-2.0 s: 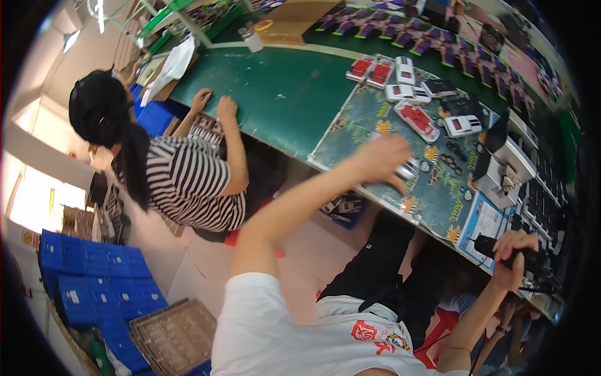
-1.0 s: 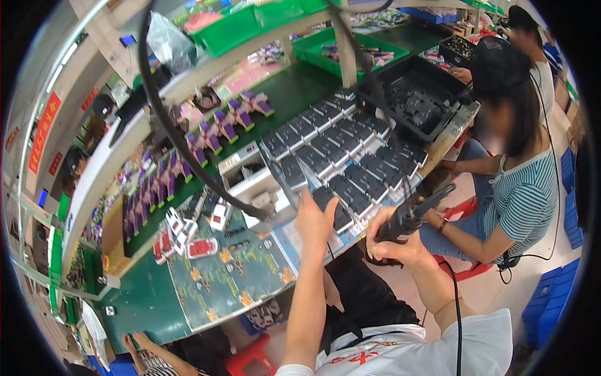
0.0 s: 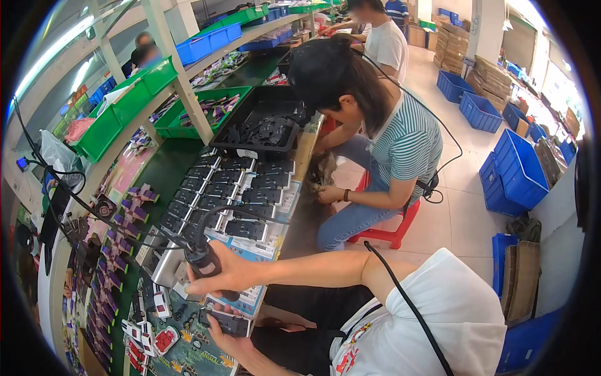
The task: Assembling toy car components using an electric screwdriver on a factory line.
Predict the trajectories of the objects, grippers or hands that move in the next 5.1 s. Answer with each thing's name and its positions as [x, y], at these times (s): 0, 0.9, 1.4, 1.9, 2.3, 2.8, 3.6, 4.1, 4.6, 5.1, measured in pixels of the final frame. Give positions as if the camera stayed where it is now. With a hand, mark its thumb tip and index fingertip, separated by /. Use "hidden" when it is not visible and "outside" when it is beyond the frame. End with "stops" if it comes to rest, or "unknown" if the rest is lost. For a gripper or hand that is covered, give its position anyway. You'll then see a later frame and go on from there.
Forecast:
black electric screwdriver: [204, 263] [164, 251] [154, 263] [180, 292] [185, 300] [197, 299] [166, 258] [190, 301] [201, 307] [208, 317]
white toy car with black chassis: [227, 322] [220, 327] [216, 330] [211, 334] [213, 337] [217, 345] [212, 336] stops
left hand: [207, 318]/[214, 308] [225, 314]/[222, 309] [228, 310]/[224, 306] [223, 311]/[219, 306] [225, 313]/[220, 310] [229, 304]/[226, 302] [228, 328]/[208, 322] [225, 328]/[206, 323] [225, 327]/[208, 322] [213, 327]/[209, 320]
right hand: [193, 293]/[198, 285] [149, 268]/[152, 263] [143, 280]/[154, 275] [171, 301]/[173, 296] [184, 327]/[184, 316] [195, 305]/[194, 295] [150, 271]/[157, 269] [184, 312]/[188, 307] [201, 334]/[201, 323] [218, 348]/[212, 333]

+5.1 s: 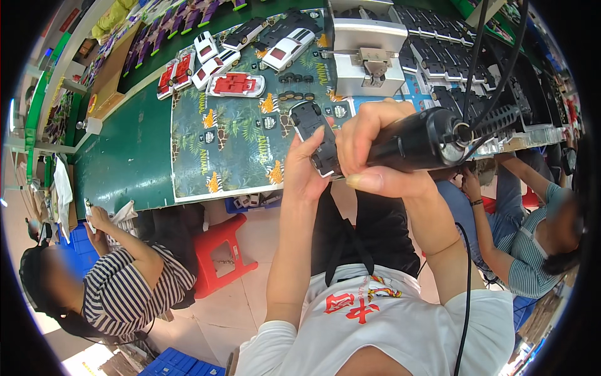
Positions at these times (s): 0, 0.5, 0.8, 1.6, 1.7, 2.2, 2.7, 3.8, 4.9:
black electric screwdriver: [404, 145] [455, 147] [444, 115] [440, 114] [447, 119] [527, 180] [532, 171] [459, 77] [438, 119]
white toy car with black chassis: [316, 139] [304, 142] [267, 133] [93, 173] stops
white toy car with black chassis: hidden hidden hidden hidden hidden [451, 116] [442, 126] [340, 159] [354, 163]
left hand: [319, 130]/[321, 120] [259, 130]/[306, 112] [207, 135]/[268, 103] [215, 175]/[181, 153] [274, 165]/[249, 144] [439, 108]/[425, 90] [435, 128]/[427, 111] [343, 143]/[343, 133] [352, 149]/[350, 137]
right hand: [352, 185]/[367, 158] [449, 153]/[436, 135] [425, 103]/[430, 101] [445, 105]/[438, 95] [458, 108]/[450, 98] [515, 181]/[509, 170] [536, 172]/[524, 155] [438, 47]/[432, 51] [382, 133]/[390, 119]

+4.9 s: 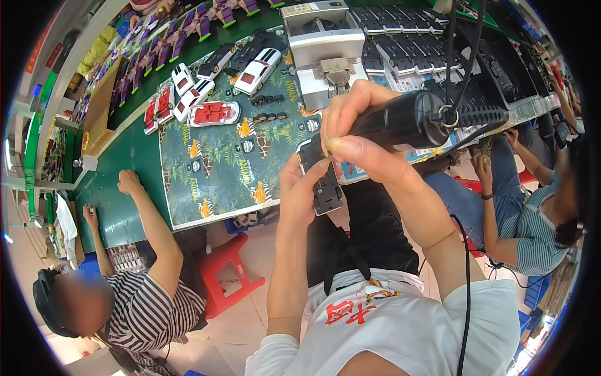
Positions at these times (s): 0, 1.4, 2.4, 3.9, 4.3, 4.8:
black electric screwdriver: [390, 122] [393, 136] [382, 160] [475, 151] [506, 171] [506, 128]
white toy car with black chassis: [320, 177] [303, 167] [294, 168] [99, 197] stops
white toy car with black chassis: [443, 104] [443, 104] [443, 104] [443, 104] [441, 109] [331, 158]
left hand: [326, 161]/[324, 149] [316, 163]/[298, 138] [303, 154]/[296, 136] [369, 148]/[365, 135] [440, 104]/[412, 82] [326, 139]/[323, 132]
right hand: [331, 148]/[342, 132] [340, 161]/[345, 145] [320, 200]/[332, 171] [450, 160]/[447, 142] [485, 186]/[482, 166] [511, 127]/[495, 114]

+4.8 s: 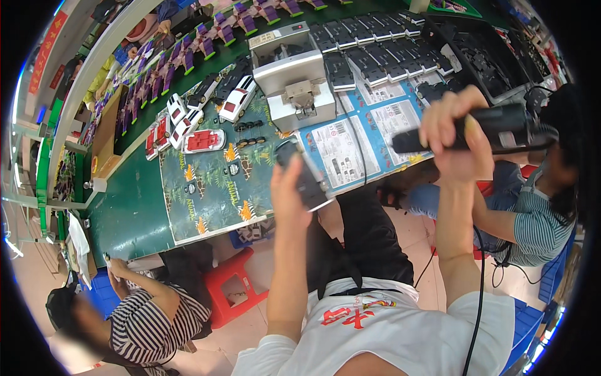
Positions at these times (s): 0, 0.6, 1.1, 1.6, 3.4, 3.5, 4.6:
black electric screwdriver: [470, 130] [289, 54] [324, 110] [315, 133] [283, 58] [285, 64] [350, 151]
white toy car with black chassis: [303, 177] [262, 189] [266, 192] [262, 197] [264, 195] [263, 196] [257, 188]
left hand: [299, 159]/[298, 152] [289, 168]/[290, 161] [297, 167]/[299, 160] [303, 173]/[301, 159] [295, 180]/[279, 158] stops
right hand: [474, 127]/[456, 115] [245, 72]/[267, 75] [277, 111]/[286, 109] [257, 165]/[277, 153] [250, 75]/[268, 79] [251, 81]/[270, 85] [320, 153]/[322, 151]

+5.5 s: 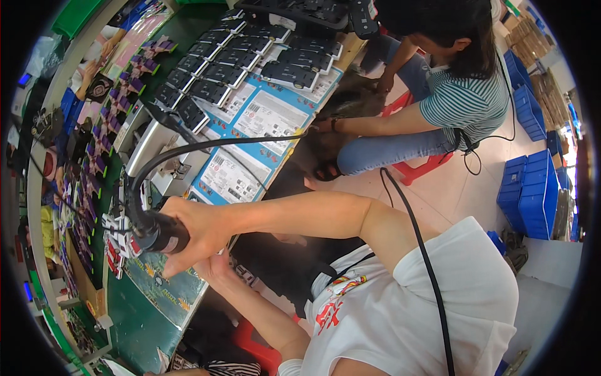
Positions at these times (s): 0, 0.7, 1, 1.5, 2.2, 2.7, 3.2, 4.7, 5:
black electric screwdriver: [161, 235] [190, 205] [218, 170] [227, 162] [267, 199] [251, 160] [131, 151] [144, 195] [162, 202]
white toy car with black chassis: hidden [166, 267] [148, 303] [113, 343] [113, 343] hidden hidden hidden hidden
white toy car with black chassis: [289, 74] [289, 74] [289, 74] [289, 75] [289, 75] [178, 225] [204, 242] stops
left hand: [180, 236]/[184, 222] [178, 241]/[175, 226] [211, 263]/[177, 246] [185, 265]/[168, 262] [294, 75]/[258, 75] [169, 214]/[169, 206] [199, 226]/[198, 220] [204, 222]/[200, 214] [204, 224]/[196, 213]
right hand: [174, 280]/[173, 254] [184, 258]/[180, 243] [201, 198]/[203, 187] [213, 196]/[212, 179] [263, 242]/[248, 214] [221, 215]/[218, 191] [113, 180]/[125, 173] [130, 218]/[138, 207] [149, 240]/[155, 228]

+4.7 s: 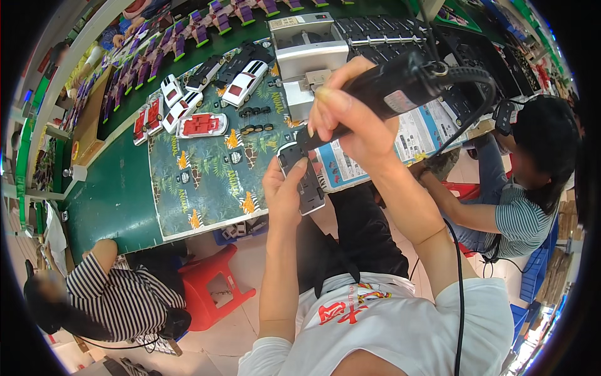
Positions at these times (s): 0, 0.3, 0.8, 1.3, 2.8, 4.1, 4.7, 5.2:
black electric screwdriver: [371, 97] [363, 118] [360, 132] [372, 129] [361, 150] [371, 200] [365, 159] [379, 165]
white toy car with black chassis: [301, 179] [302, 176] [298, 180] [298, 191] [241, 205] [250, 196] [250, 202] [271, 192]
left hand: [304, 161]/[303, 151] [305, 163]/[302, 147] [307, 164]/[301, 149] [297, 167]/[292, 156] [266, 175]/[249, 154] [270, 166]/[259, 155] [281, 164]/[269, 152] [285, 161]/[280, 147]
right hand: [325, 97]/[332, 96] [299, 135]/[310, 129] [295, 153]/[309, 138] [321, 143]/[331, 131] [383, 119]/[357, 129] [334, 224]/[343, 196] [343, 188]/[346, 169] [351, 207]/[347, 179]

